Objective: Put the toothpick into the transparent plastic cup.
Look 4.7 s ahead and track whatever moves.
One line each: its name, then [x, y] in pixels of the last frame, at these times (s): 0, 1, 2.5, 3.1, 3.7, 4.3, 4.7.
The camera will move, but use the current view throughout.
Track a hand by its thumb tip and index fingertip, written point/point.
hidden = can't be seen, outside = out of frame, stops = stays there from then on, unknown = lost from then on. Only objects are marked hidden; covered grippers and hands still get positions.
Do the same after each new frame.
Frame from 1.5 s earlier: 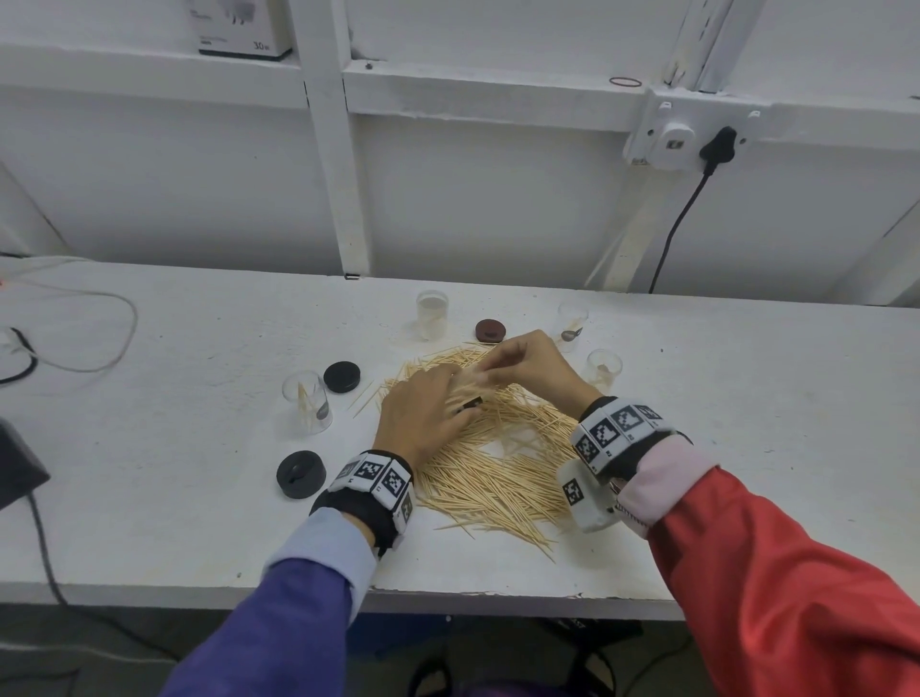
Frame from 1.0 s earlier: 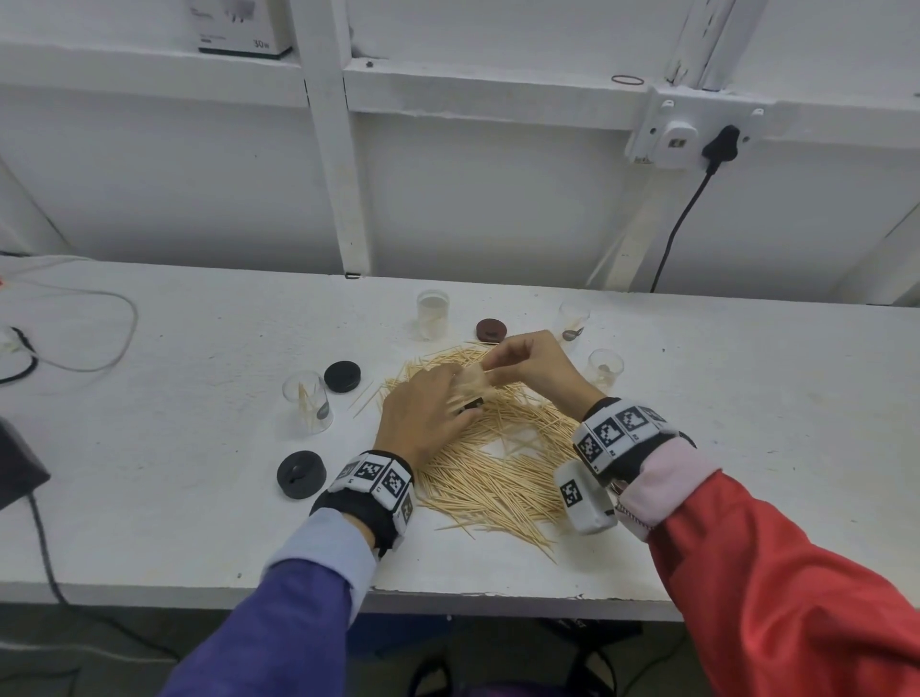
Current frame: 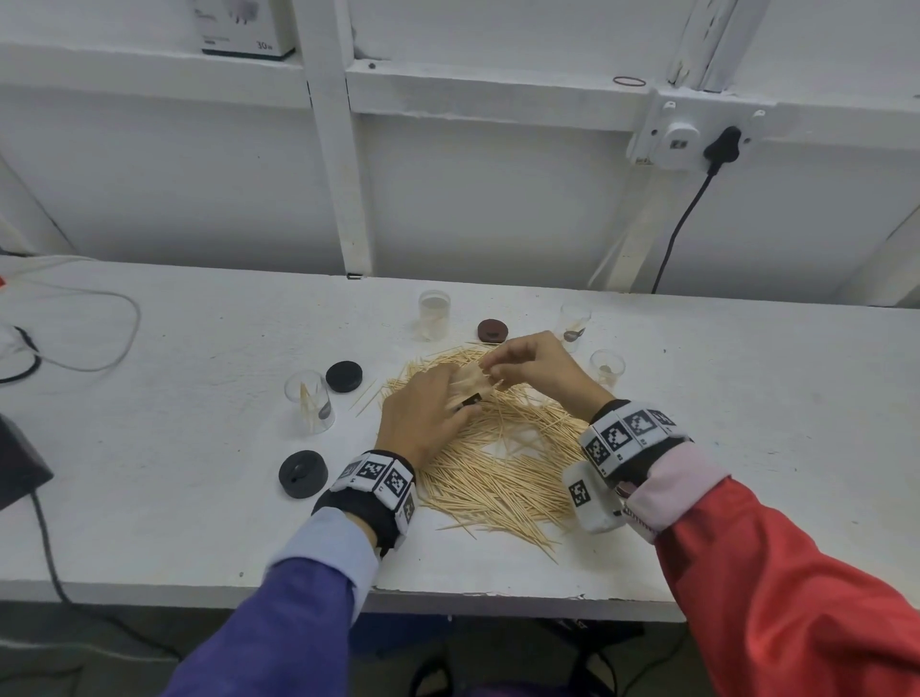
small bunch of toothpicks: hidden hidden hidden [519, 406] [524, 362] [510, 353] [504, 372]
left hand: [483, 402]/[459, 372] [469, 408]/[454, 352] [466, 405]/[455, 370] [462, 403]/[452, 369] [459, 403]/[447, 367] [471, 402]/[453, 369] [471, 397]/[449, 368]
right hand: [492, 374]/[484, 365] [499, 417]/[500, 374] [520, 410]/[533, 409] [529, 395]/[543, 404] [529, 371]/[534, 380] [512, 365]/[515, 376] [509, 383]/[513, 393]

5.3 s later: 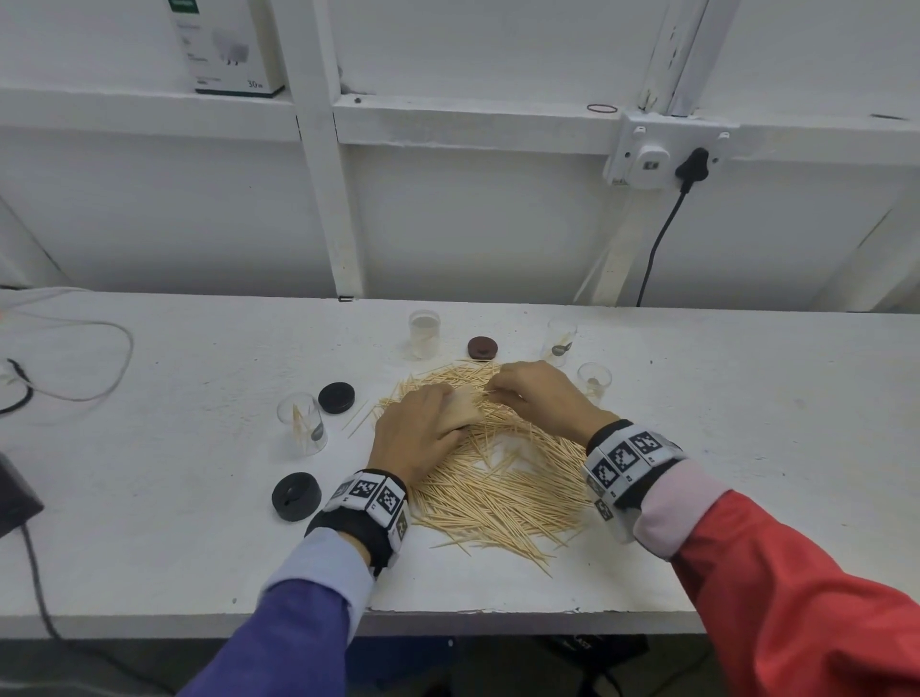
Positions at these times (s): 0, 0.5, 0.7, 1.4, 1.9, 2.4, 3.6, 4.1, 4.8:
transparent plastic cup packed with toothpicks: [459, 408] [459, 407] [459, 407] [452, 393] [447, 398] [447, 399] [442, 394] [443, 398] [449, 397]
left hand: [464, 426]/[449, 388] [467, 425]/[449, 385] [468, 426]/[450, 386] [465, 410]/[437, 378] [443, 416]/[434, 383] [438, 416]/[435, 378] [436, 410]/[425, 379] [441, 411]/[429, 380] [457, 412]/[438, 384]
right hand: [489, 392]/[489, 395] [485, 407]/[481, 391] [490, 399]/[482, 390] [462, 380]/[472, 343] [487, 382]/[476, 367] [494, 424]/[490, 404] [515, 397]/[521, 405] [510, 380]/[521, 388] [503, 391]/[508, 394]

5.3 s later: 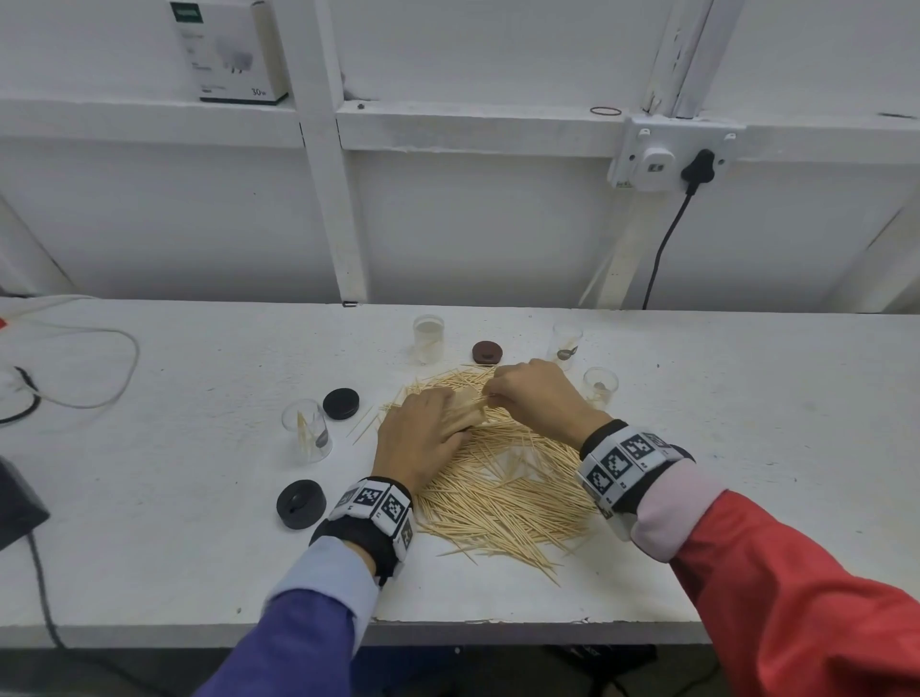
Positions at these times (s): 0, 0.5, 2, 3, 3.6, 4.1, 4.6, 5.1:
left hand: [470, 426]/[450, 390] [473, 426]/[450, 394] [477, 427]/[455, 390] [477, 423]/[451, 394] [478, 424]/[453, 395] [464, 411]/[439, 388] [467, 415]/[449, 396] [461, 429]/[446, 366]
right hand: [487, 393]/[491, 399] [487, 406]/[484, 384] [492, 400]/[486, 393] [501, 348]/[500, 338] [484, 359]/[481, 360] [479, 365]/[474, 350] [464, 388]/[458, 357] [478, 424]/[482, 382]

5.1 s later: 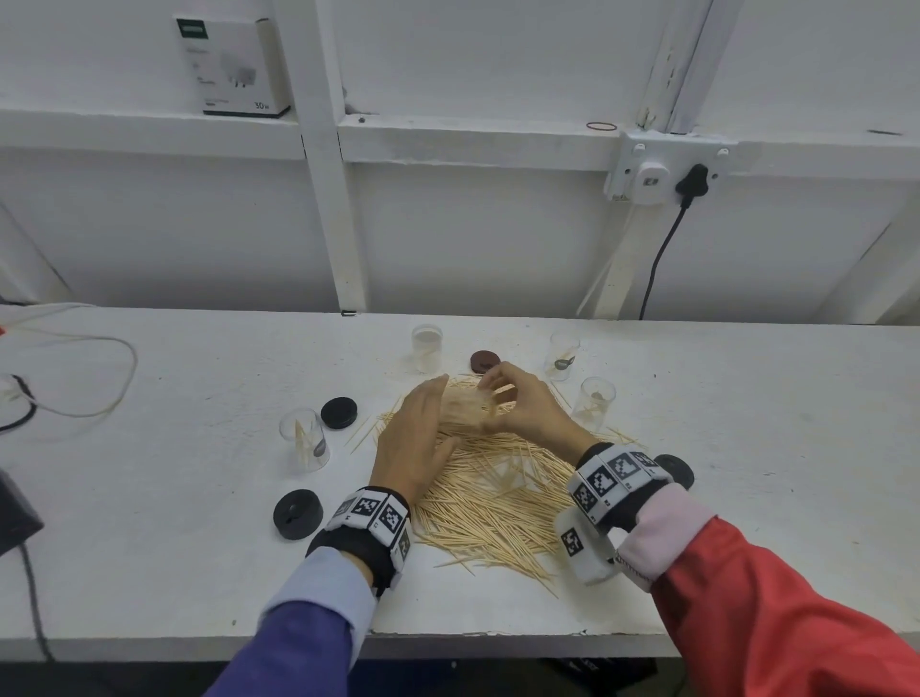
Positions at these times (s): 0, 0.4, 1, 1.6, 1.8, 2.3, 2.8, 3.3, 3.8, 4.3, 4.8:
transparent plastic cup packed with toothpicks: [466, 407] [463, 422] [455, 414] [457, 420] [455, 421] [454, 422] [453, 420] [457, 423] stops
left hand: [459, 438]/[444, 375] [451, 445]/[454, 394] [456, 430]/[447, 396] [453, 437]/[446, 403] [451, 439]/[445, 403] [451, 439]/[445, 404] [455, 434]/[442, 401] [459, 438]/[448, 403] stops
right hand: [476, 434]/[480, 392] [470, 448]/[472, 404] [497, 405]/[491, 398] [501, 442]/[498, 429] [503, 437]/[502, 430] [504, 417]/[508, 422] [507, 404]/[508, 406] [498, 414]/[497, 411] [495, 417]/[490, 408] stops

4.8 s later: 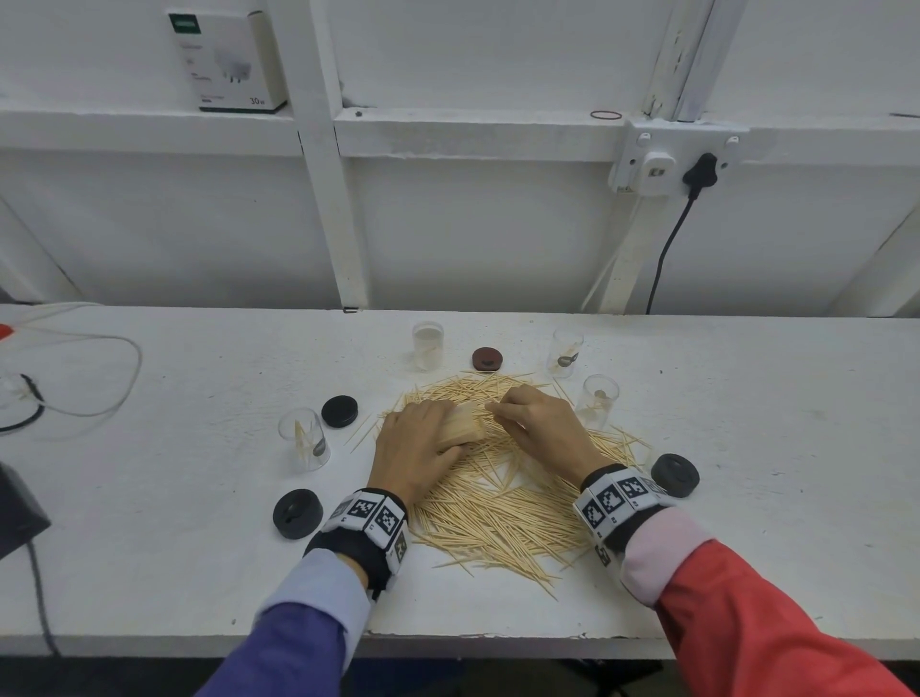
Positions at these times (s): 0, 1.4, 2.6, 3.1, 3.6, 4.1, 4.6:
right hand: [495, 415]/[490, 409] [495, 418]/[494, 414] [497, 414]/[482, 381] [503, 416]/[481, 381] [503, 422]/[477, 396] [501, 423]/[470, 396] [489, 437]/[488, 430]

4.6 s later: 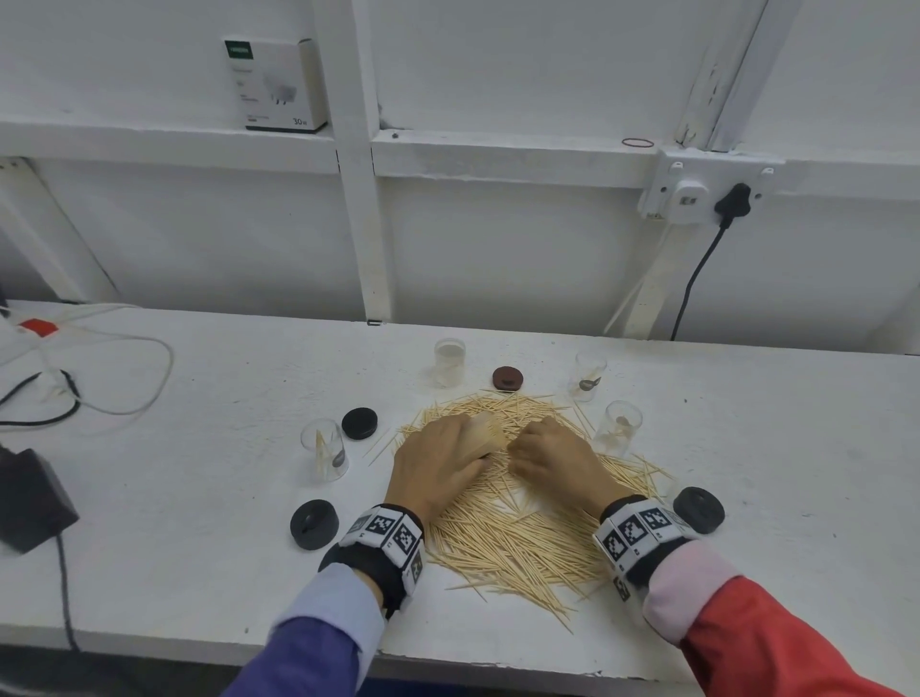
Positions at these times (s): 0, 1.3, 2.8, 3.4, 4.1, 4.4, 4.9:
transparent plastic cup packed with toothpicks: [480, 437] [467, 435] [484, 442] [490, 450] [490, 453] stops
left hand: [492, 453]/[471, 423] [477, 446]/[458, 413] [495, 460]/[478, 419] [501, 467]/[485, 422] [502, 468]/[487, 424] [505, 474]/[491, 432] [506, 476]/[493, 438]
right hand: [508, 458]/[506, 451] [529, 423]/[532, 430] [521, 423]/[519, 428] [525, 438]/[499, 417] [516, 439]/[520, 441] stops

